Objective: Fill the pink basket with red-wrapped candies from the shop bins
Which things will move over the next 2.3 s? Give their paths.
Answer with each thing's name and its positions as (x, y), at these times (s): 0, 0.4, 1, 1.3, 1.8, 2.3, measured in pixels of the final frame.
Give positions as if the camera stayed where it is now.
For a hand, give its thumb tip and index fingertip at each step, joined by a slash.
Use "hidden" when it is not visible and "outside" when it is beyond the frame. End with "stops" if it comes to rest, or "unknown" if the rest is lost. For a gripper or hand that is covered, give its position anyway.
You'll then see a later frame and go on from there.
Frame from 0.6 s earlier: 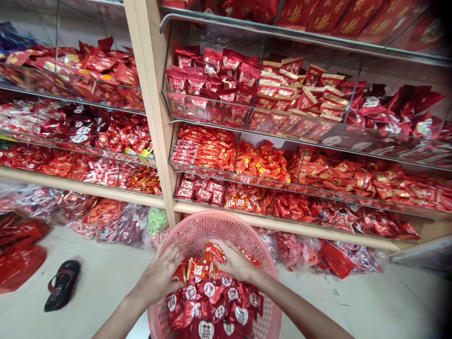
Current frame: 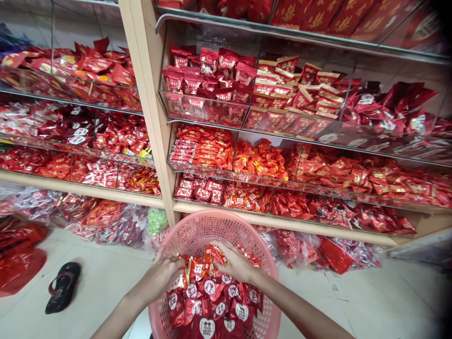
bunch of red-orange wrapped candies: (200, 265) (200, 263) (177, 279) (174, 279) (186, 273) (187, 273)
left hand: (183, 267)/(183, 275) (187, 261)/(184, 269) (173, 247)/(176, 249) (171, 249)/(175, 250) (170, 288)/(181, 260) (170, 279)/(183, 264)
right hand: (218, 264)/(210, 243) (219, 264)/(211, 243) (182, 290)/(167, 271) (178, 283)/(163, 275) (197, 276)/(191, 255) (205, 274)/(192, 260)

